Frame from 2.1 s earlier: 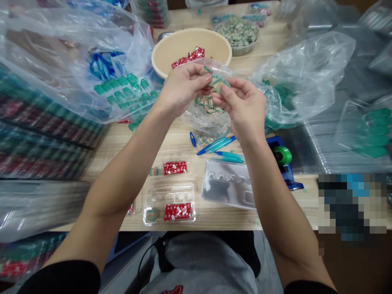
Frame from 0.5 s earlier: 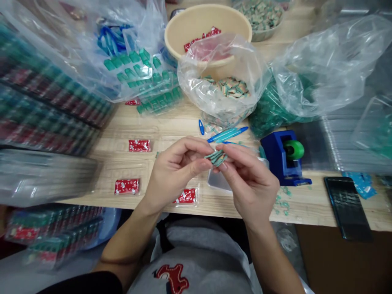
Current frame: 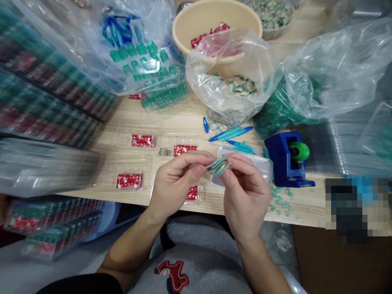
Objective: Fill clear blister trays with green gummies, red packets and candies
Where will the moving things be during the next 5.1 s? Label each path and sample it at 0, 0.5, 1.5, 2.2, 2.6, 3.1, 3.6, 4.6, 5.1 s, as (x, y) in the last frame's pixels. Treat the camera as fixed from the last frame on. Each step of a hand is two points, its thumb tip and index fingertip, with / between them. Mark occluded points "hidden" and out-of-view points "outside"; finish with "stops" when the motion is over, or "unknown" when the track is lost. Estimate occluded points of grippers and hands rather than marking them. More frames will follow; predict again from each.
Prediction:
stack of green-edged tan candies: (218, 166) (189, 174) (142, 192) (102, 182) (98, 182) (93, 181) (101, 182) (90, 183) hidden
left hand: (207, 168)/(211, 160) (188, 174)/(194, 168) (153, 193)/(155, 187) (102, 181)/(109, 178) (99, 182)/(104, 176) (97, 181)/(99, 178) (103, 181)/(106, 180) (168, 98)/(182, 93) (231, 102)/(230, 94)
right hand: (218, 168)/(224, 161) (201, 178)/(200, 158) (159, 199)/(155, 177) (164, 198)/(158, 181) (165, 199)/(159, 183) (164, 203)/(159, 188) (165, 206)/(159, 189) (178, 203)/(169, 191) (212, 203)/(200, 197)

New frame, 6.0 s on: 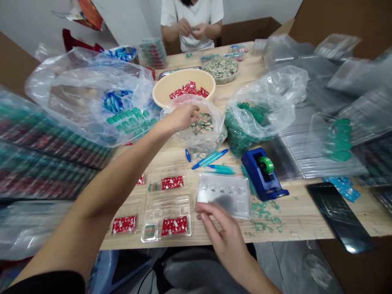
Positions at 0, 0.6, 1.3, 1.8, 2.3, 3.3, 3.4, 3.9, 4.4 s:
stack of green-edged tan candies: hidden (194, 108) (194, 105) (194, 111) (205, 152) (223, 167) (213, 170) (183, 192) (157, 204)
left hand: (196, 120)/(198, 115) (193, 112)/(193, 104) (186, 98)/(188, 101) (188, 107)/(193, 109) (198, 118)/(198, 125) (199, 133)/(201, 136) (193, 156)/(196, 159) (165, 195)/(166, 198) (138, 208)/(141, 203)
right hand: (202, 215)/(193, 209) (192, 114)/(188, 103) (197, 109)/(192, 103) (187, 111)/(191, 108) (199, 154)/(198, 152) (228, 173)/(226, 166) (214, 180)/(215, 168) (173, 200)/(169, 185) (147, 214)/(154, 203)

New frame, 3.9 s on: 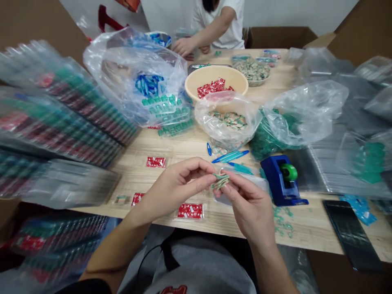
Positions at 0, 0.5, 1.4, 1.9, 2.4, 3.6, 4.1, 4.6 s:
stack of green-edged tan candies: (220, 180) (183, 188) (147, 170) (133, 163) stops
gold tin tray with pink rim: hidden outside outside outside hidden (265, 238) (314, 256) (295, 225)
left hand: (216, 179)/(220, 181) (172, 187)/(171, 184) (126, 159)/(131, 155) outside unknown
right hand: (219, 185)/(221, 171) (181, 195)/(183, 187) (180, 199)/(182, 191) outside/(57, 278) (47, 285)/(45, 268) (347, 289)/(323, 240) outside/(364, 283) (363, 268)/(335, 238)

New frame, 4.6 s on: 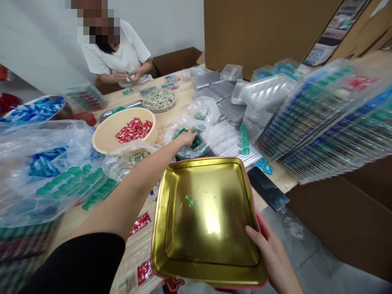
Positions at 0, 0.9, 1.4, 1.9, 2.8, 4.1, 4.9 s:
gold tin tray with pink rim: (207, 220) (203, 225) (201, 222) (201, 222) (206, 223) (203, 225) (203, 229)
bunch of green gummies: (194, 138) (193, 211) (194, 208) (194, 208) (194, 211) (198, 205) (194, 211)
left hand: (203, 142)/(202, 138) (208, 161)/(203, 159) unknown
right hand: (247, 221)/(245, 202) (243, 225)/(238, 204) (240, 226)/(240, 205) (240, 222)/(239, 202) (247, 227)/(243, 205) (247, 227)/(243, 205) (244, 231)/(240, 207)

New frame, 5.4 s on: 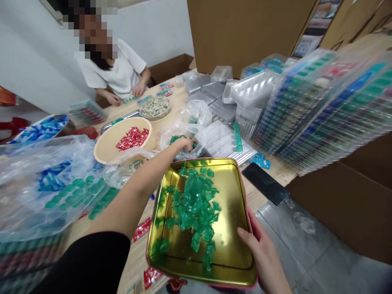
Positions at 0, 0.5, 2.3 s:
left hand: (197, 150)/(195, 146) (200, 146)/(198, 143) (189, 140)/(187, 137)

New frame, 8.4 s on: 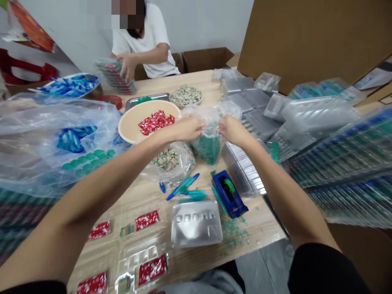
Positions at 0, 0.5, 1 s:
left hand: (200, 136)/(200, 139) (214, 142)/(203, 148) unknown
right hand: (218, 131)/(215, 133) (212, 145)/(213, 141) unknown

